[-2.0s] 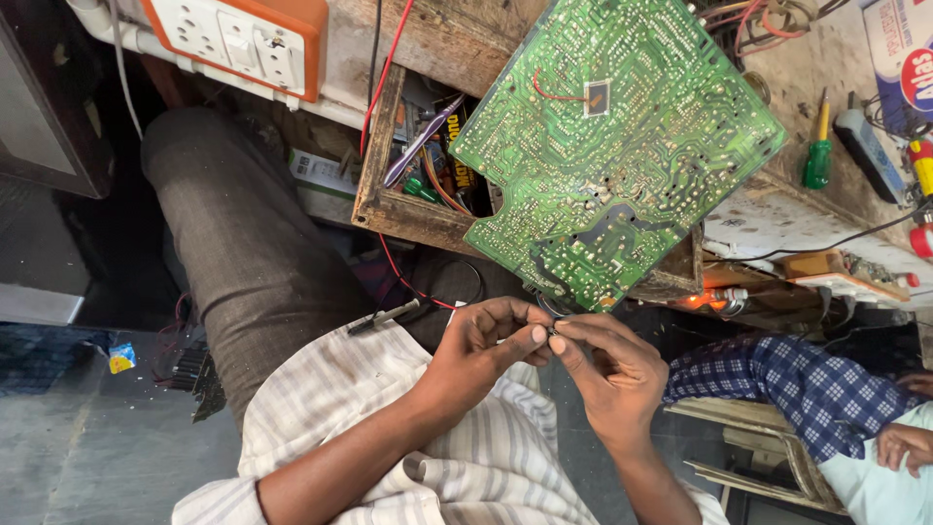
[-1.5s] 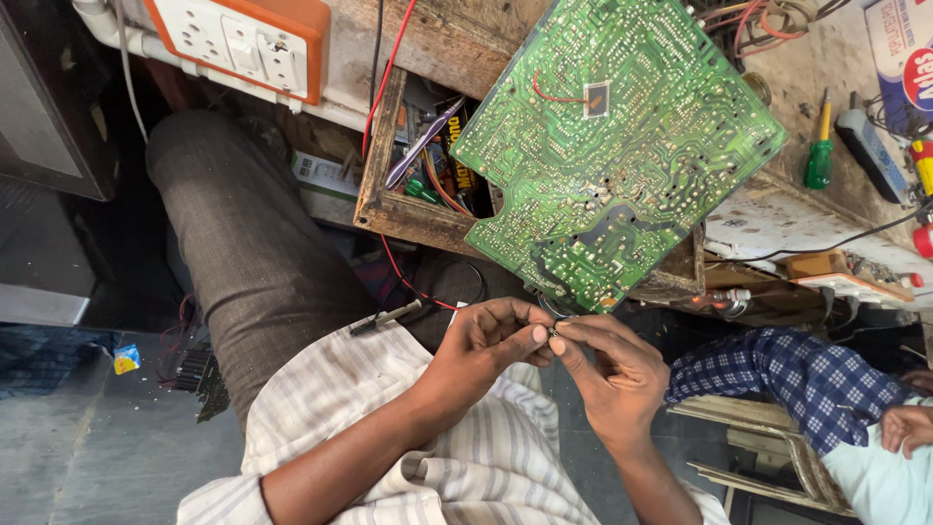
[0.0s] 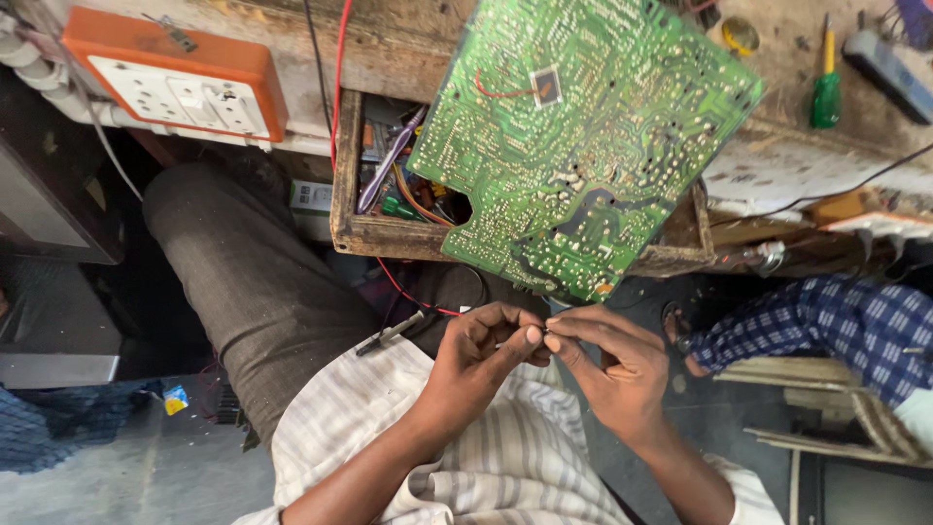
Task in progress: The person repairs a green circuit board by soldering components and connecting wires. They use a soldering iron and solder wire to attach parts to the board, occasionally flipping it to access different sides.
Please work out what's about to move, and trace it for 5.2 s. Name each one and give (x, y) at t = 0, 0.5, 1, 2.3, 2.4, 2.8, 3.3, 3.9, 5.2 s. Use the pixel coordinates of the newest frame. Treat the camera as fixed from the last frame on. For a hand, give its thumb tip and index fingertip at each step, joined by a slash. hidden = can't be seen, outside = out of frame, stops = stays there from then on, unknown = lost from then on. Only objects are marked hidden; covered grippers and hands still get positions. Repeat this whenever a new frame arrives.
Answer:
tiny black electronic component: (544, 332) (525, 342) hidden hidden hidden hidden hidden hidden hidden
left hand: (534, 330)/(544, 329) (520, 349)/(521, 354) (498, 356)/(498, 355) (485, 355)/(486, 352) (483, 356)/(483, 353) (470, 358)/(473, 349) (464, 359)/(469, 342) (446, 353)/(448, 347) (420, 352)/(417, 345)
right hand: (550, 338)/(555, 319) (536, 357)/(535, 337) (781, 129)/(793, 123) (734, 122)/(740, 107) (724, 118)/(730, 105) (710, 112)/(721, 109) (565, 317)/(561, 297) (511, 362)/(512, 338) (515, 355)/(512, 352)

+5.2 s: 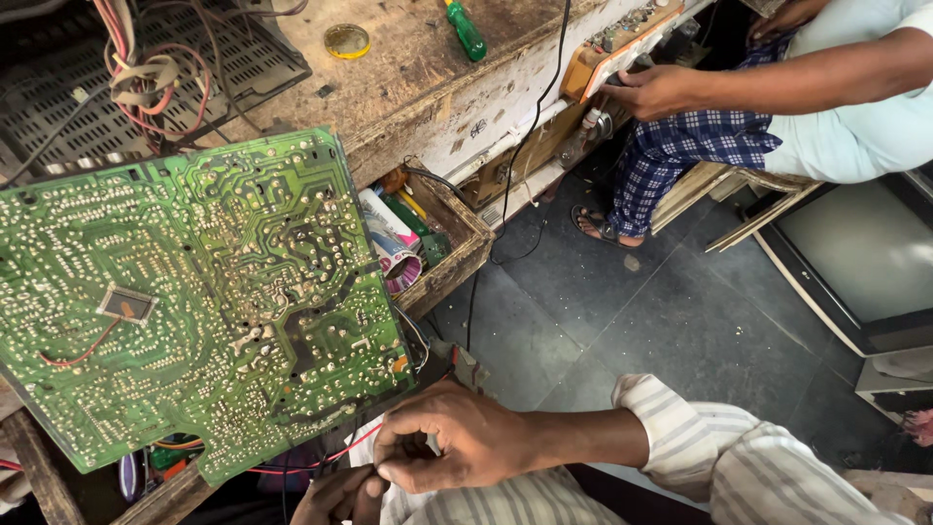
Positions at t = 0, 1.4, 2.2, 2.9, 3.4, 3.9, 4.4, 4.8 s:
small yellow flux tin: (347, 41) (347, 41) (347, 41) (347, 41) (347, 41) (347, 41) (391, 56) (407, 327)
left hand: (375, 476)/(370, 471) (371, 469)/(373, 464) (382, 466)/(378, 461) (361, 485)/(354, 475) (372, 482)/(364, 476) (388, 459)/(386, 460) (381, 456)/(376, 454) (374, 405)/(370, 400)
right hand: (387, 479)/(392, 467) (394, 477)/(389, 462) (389, 481)/(393, 463) (385, 484)/(387, 468) (403, 436)/(399, 419) (391, 59)/outside (398, 95)/(390, 7) (434, 356)/(417, 262)

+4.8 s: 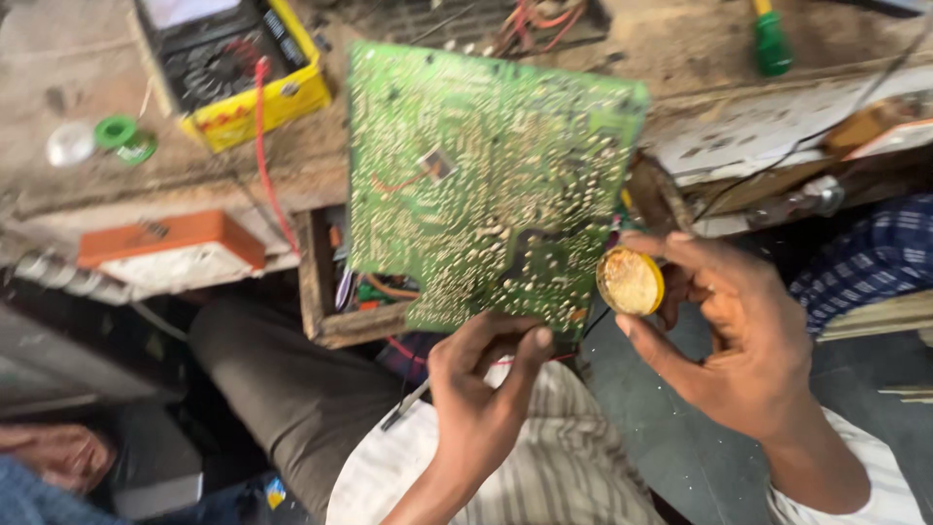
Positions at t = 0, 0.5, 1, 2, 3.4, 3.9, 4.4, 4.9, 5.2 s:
green and brown circuit board: (485, 190) (485, 190) (485, 190) (485, 190) (614, 186) (676, 218) (654, 224) (593, 208) (587, 209)
small yellow flux tin: (630, 281) (561, 318) (552, 326) (707, 14) hidden hidden hidden hidden hidden
tiny black electronic component: hidden (544, 316) (538, 314) hidden hidden hidden hidden (614, 436) (607, 429)
left hand: (543, 335)/(538, 330) (532, 315)/(534, 313) (526, 317)/(528, 316) (307, 255)/(313, 253) (591, 430)/(584, 428) (559, 383)/(561, 373) (652, 462)/(653, 454) (606, 439)/(607, 431) (598, 428)/(598, 423)
right hand: (626, 319)/(677, 229) (565, 357)/(588, 280) (555, 360)/(571, 293) (711, 42)/outside (617, 226)/(581, 183) (693, 248)/(656, 216) (687, 234)/(654, 210) (622, 223)/(600, 207) (636, 226)/(615, 213)

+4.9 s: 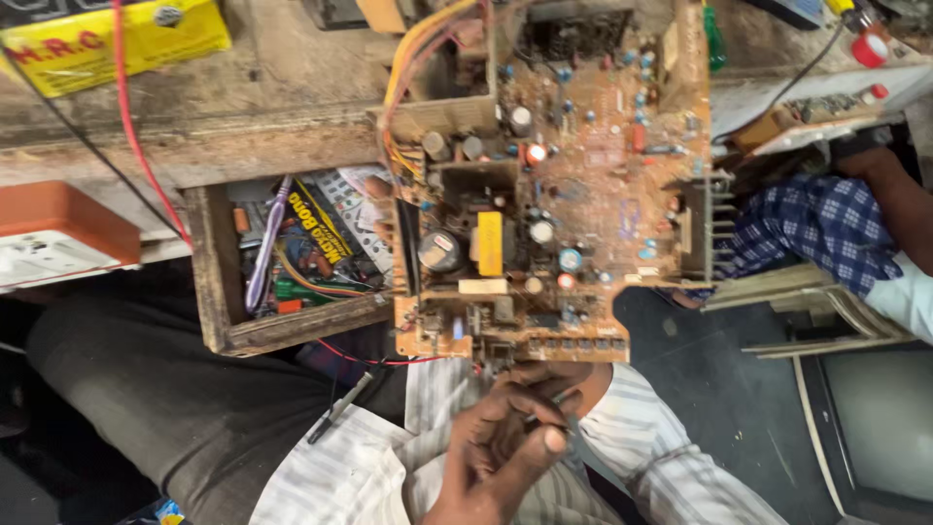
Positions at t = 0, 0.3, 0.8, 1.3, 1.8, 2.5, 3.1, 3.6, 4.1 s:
green and brown circuit board: (551, 197) (543, 197) (497, 193) stops
tiny black electronic component: (567, 432) (561, 426) (544, 371) (539, 362) (541, 362) (556, 376) (566, 300) (547, 275) (542, 273)
left hand: (559, 435)/(560, 427) (553, 427)/(552, 421) (536, 384)/(537, 380) (537, 372)/(535, 369) (540, 372)/(540, 368) (549, 384)/(552, 381) (541, 374)/(541, 369) (537, 372)/(544, 367) (525, 371)/(533, 367)
right hand: (567, 211)/(543, 192) (578, 214)/(557, 199) (610, 331)/(597, 326) (543, 371)/(543, 351) (546, 371)/(548, 354) (560, 384)/(558, 366) (575, 309)/(571, 293) (565, 280)/(555, 268) (558, 279)/(548, 267)

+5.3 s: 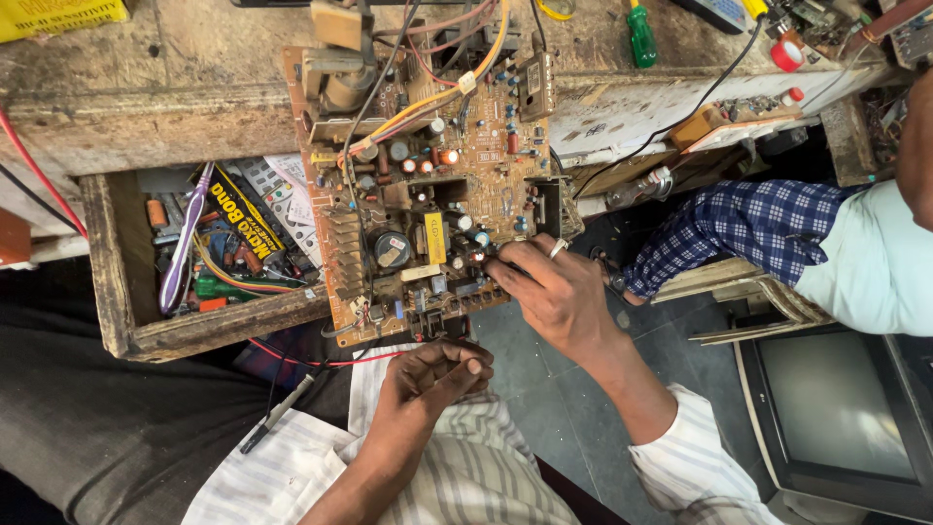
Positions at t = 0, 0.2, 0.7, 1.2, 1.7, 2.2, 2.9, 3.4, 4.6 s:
tiny black electronic component: (485, 262) (488, 262) (489, 260) (489, 261) (487, 260) (488, 259) (488, 262) (488, 263) (497, 283)
right hand: (516, 277)/(493, 263) (510, 269)/(496, 262) (501, 270)/(497, 257) (501, 269)/(497, 258) (498, 270)/(499, 262) (500, 271)/(497, 260) (501, 273)/(498, 260) (499, 275)/(498, 261) (511, 288)/(511, 273)

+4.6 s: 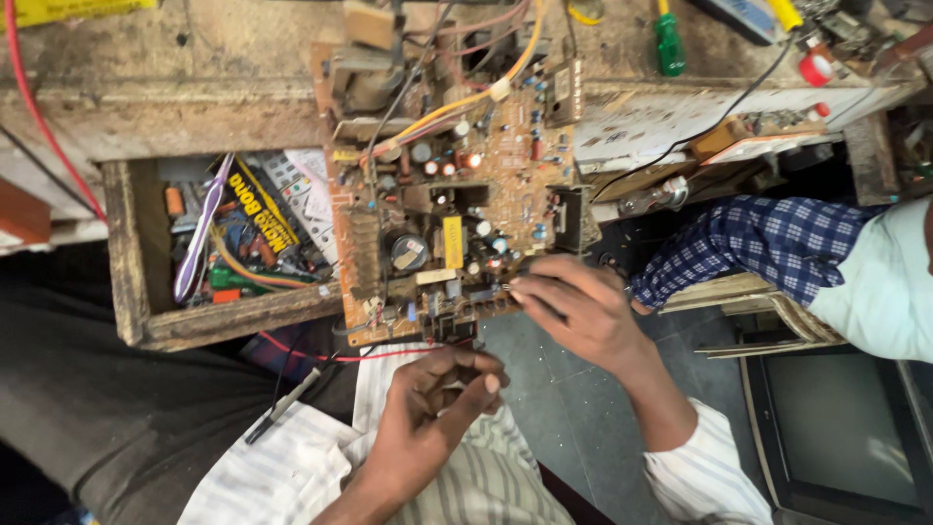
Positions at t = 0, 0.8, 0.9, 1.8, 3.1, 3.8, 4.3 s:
tiny black electronic component: (509, 287) (504, 346) (500, 347) (473, 347) (501, 270) stops
left hand: (492, 382)/(499, 373) (485, 361)/(490, 344) (482, 363)/(485, 345) (459, 355)/(464, 336) (488, 393)/(494, 370) (491, 392)/(499, 371) (496, 391)/(500, 372)
right hand: (523, 293)/(524, 279) (512, 354)/(517, 337) (509, 357)/(514, 338) (479, 356)/(488, 337) (509, 282)/(513, 271) (522, 285)/(509, 271) (522, 277)/(515, 267)

